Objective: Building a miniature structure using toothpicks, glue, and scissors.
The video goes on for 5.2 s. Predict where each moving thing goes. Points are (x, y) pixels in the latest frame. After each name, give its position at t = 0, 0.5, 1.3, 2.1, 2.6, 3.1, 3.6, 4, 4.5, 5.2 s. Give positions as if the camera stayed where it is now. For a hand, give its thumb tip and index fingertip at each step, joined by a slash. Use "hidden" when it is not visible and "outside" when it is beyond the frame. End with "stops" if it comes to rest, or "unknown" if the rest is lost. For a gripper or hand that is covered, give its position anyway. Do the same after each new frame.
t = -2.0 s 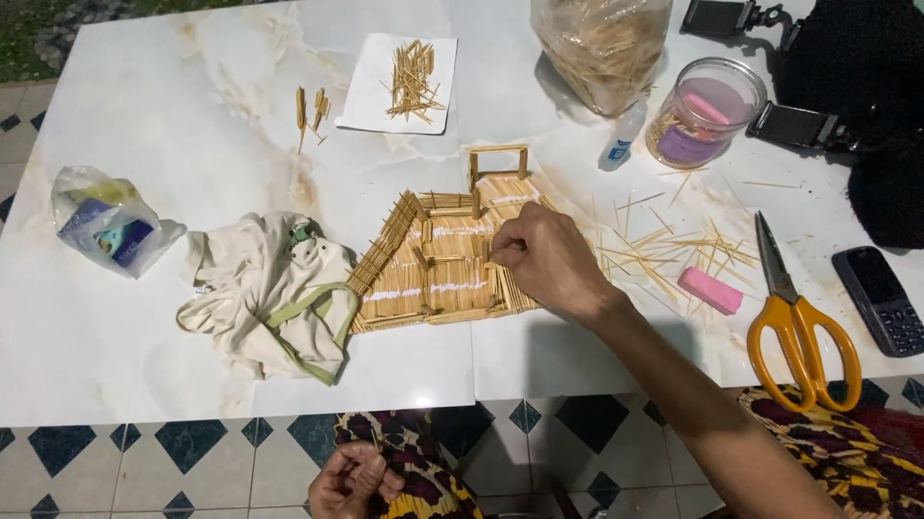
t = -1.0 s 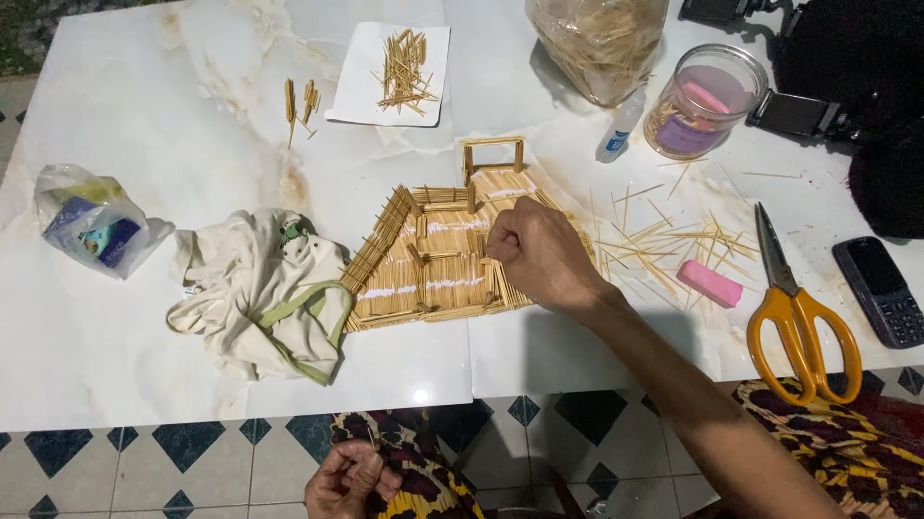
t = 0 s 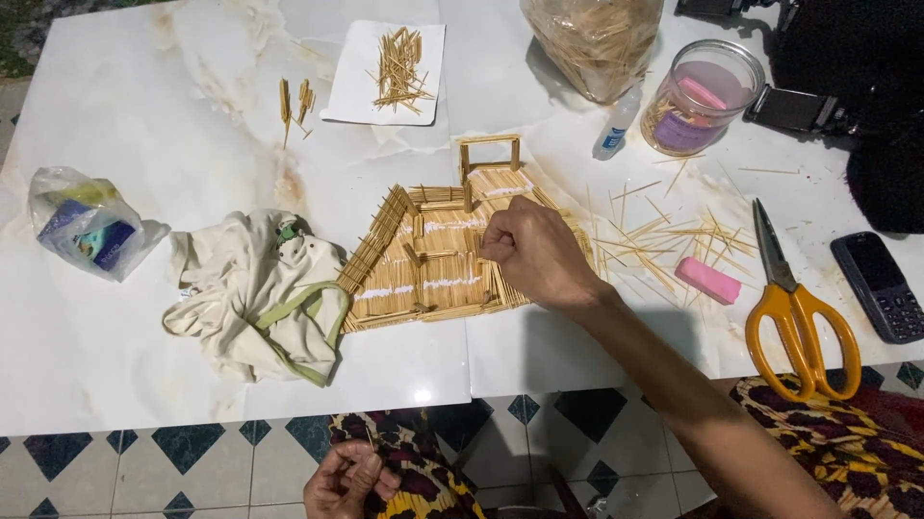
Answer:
single wooden toothpick: (478, 255) (483, 258) (491, 266) (515, 366) (534, 440) (519, 348) (505, 259) (501, 255) (507, 251) (526, 272)
left hand: (373, 460)/(373, 453) (372, 460)/(372, 453) (372, 461)/(374, 452) (374, 459)/(375, 452) (530, 453)/(530, 445) (452, 469)/(446, 454) (413, 458)/(406, 451) stops
right hand: (494, 248)/(498, 259) (515, 248)/(506, 261) (509, 250)/(501, 266) (516, 236)/(517, 239) (546, 438)/(543, 444) (584, 294)/(588, 282) (514, 268)/(509, 261) (512, 261)/(509, 259) (519, 260)/(514, 255) (537, 280)/(534, 278)

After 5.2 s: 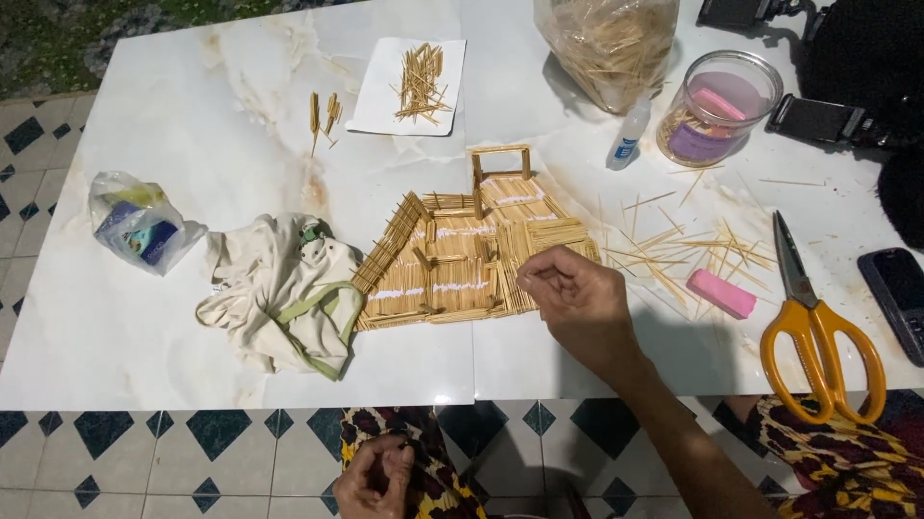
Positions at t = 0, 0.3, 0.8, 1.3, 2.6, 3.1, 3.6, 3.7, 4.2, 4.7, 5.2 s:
single wooden toothpick: (514, 277) (515, 296) (515, 295) (502, 274) (576, 322) (691, 313) (754, 287) (772, 280) (746, 289) (740, 289) (738, 288)
right hand: (525, 285)/(521, 283) (524, 302)/(520, 299) (523, 300)/(519, 299) (510, 281)/(505, 279) (590, 318)/(591, 310) (720, 306)/(711, 298) (778, 284)/(775, 280) (795, 276)/(787, 276) (762, 275)/(755, 273) stops

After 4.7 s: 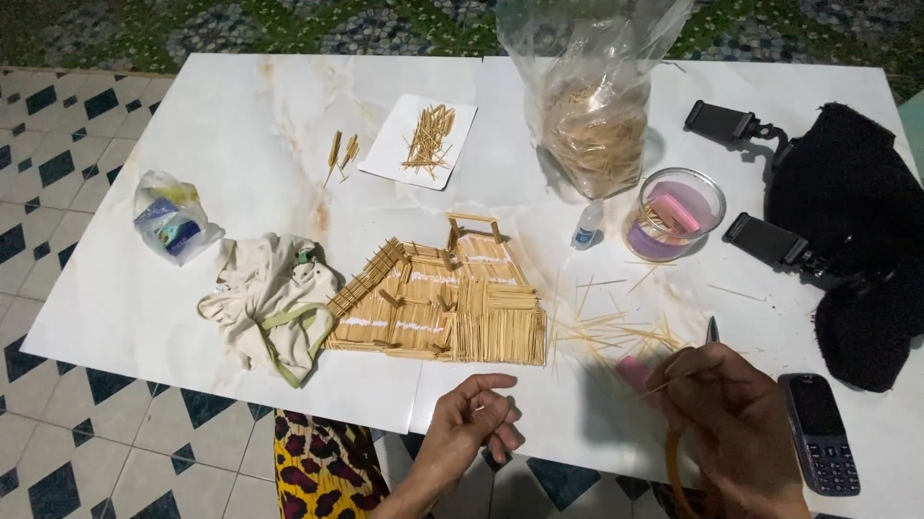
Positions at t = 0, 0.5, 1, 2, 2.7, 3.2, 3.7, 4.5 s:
left hand: (507, 401)/(513, 383) (502, 392)/(510, 373) (500, 391)/(509, 378) (493, 392)/(501, 376) (485, 393)/(495, 377) (482, 390)/(496, 381) (476, 387)/(489, 375) (485, 403)/(499, 401)

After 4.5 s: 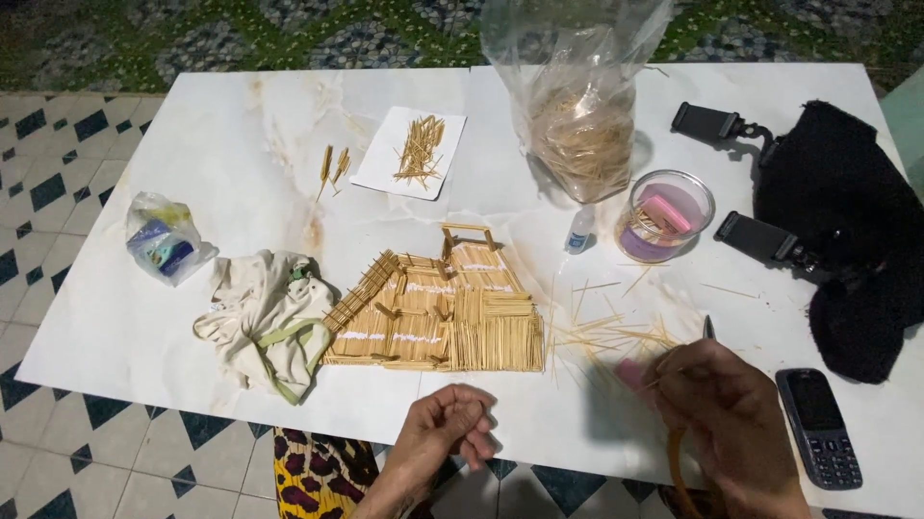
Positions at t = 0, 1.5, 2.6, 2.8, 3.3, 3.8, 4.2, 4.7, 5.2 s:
cream cloth with green trim: (266, 321) (291, 282) (773, 334) stops
single wooden toothpick: (654, 382) outside (562, 485) (509, 487) (496, 491) (492, 487) (481, 411) (467, 320) (450, 295)
left hand: (479, 408)/(493, 405) (358, 304)/(342, 294) (542, 507)/(558, 476) (500, 498)/(503, 504) (485, 486)/(484, 489) (465, 488)/(472, 489) (369, 484)/(361, 473) (374, 465)/(372, 459) (380, 469)/(379, 463)
right hand: (667, 382)/(663, 376) outside (567, 484)/(567, 474) (527, 488)/(534, 491) (518, 493)/(514, 497) (509, 490)/(511, 494) (591, 422)/(585, 414) (477, 333)/(474, 332) (471, 294)/(464, 294)

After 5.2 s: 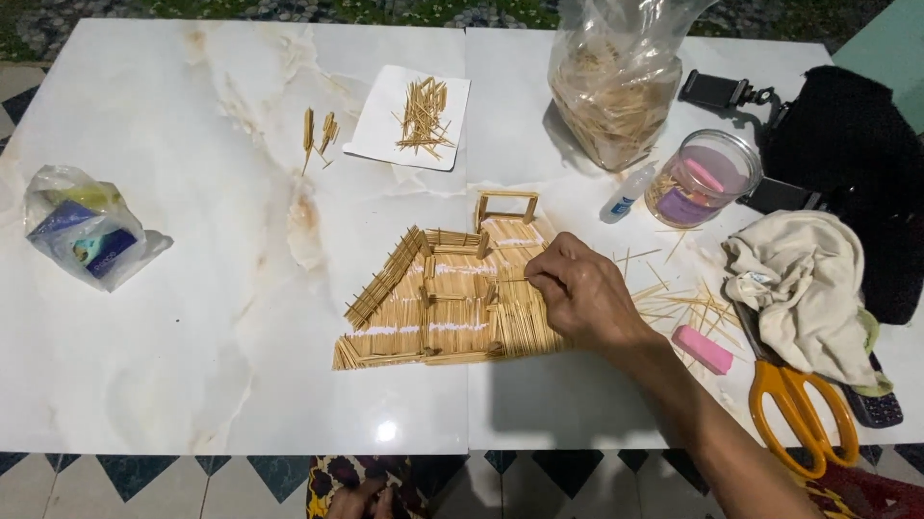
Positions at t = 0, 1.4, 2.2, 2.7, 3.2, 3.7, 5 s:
single wooden toothpick: (514, 280) (514, 324) (520, 333) hidden hidden hidden (530, 344)
right hand: (541, 276)/(530, 278) (526, 318)/(521, 323) (538, 321)/(540, 338) (537, 318)/(534, 331) (539, 325)/(542, 334) (543, 323)/(541, 335) (543, 335)/(533, 339)

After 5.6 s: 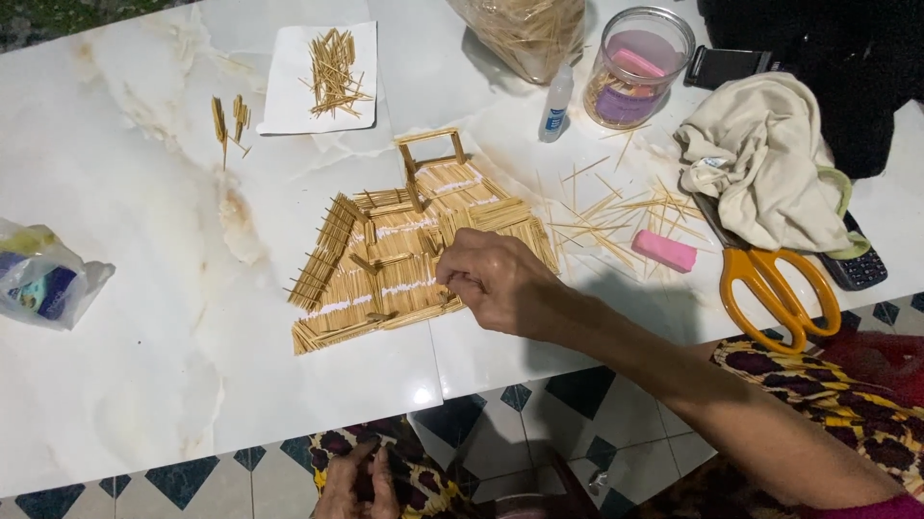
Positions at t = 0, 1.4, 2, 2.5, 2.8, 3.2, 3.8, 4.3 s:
single wooden toothpick: (445, 290) (434, 263) (432, 264) (432, 262) (433, 262) (513, 257) (686, 247) hidden
left hand: (380, 455)/(371, 450) (381, 457)/(370, 452) (379, 456)/(370, 451) (383, 458)/(373, 453) (382, 459)/(372, 453) (384, 462)/(377, 458) (697, 309)/(701, 249) (588, 338)/(590, 296)
right hand: (457, 279)/(448, 288) (454, 258)/(441, 262) (458, 257)/(442, 265) (457, 256)/(439, 263) (458, 257)/(441, 265) (494, 244)/(486, 248) (717, 237)/(715, 254) (638, 244)/(627, 219)

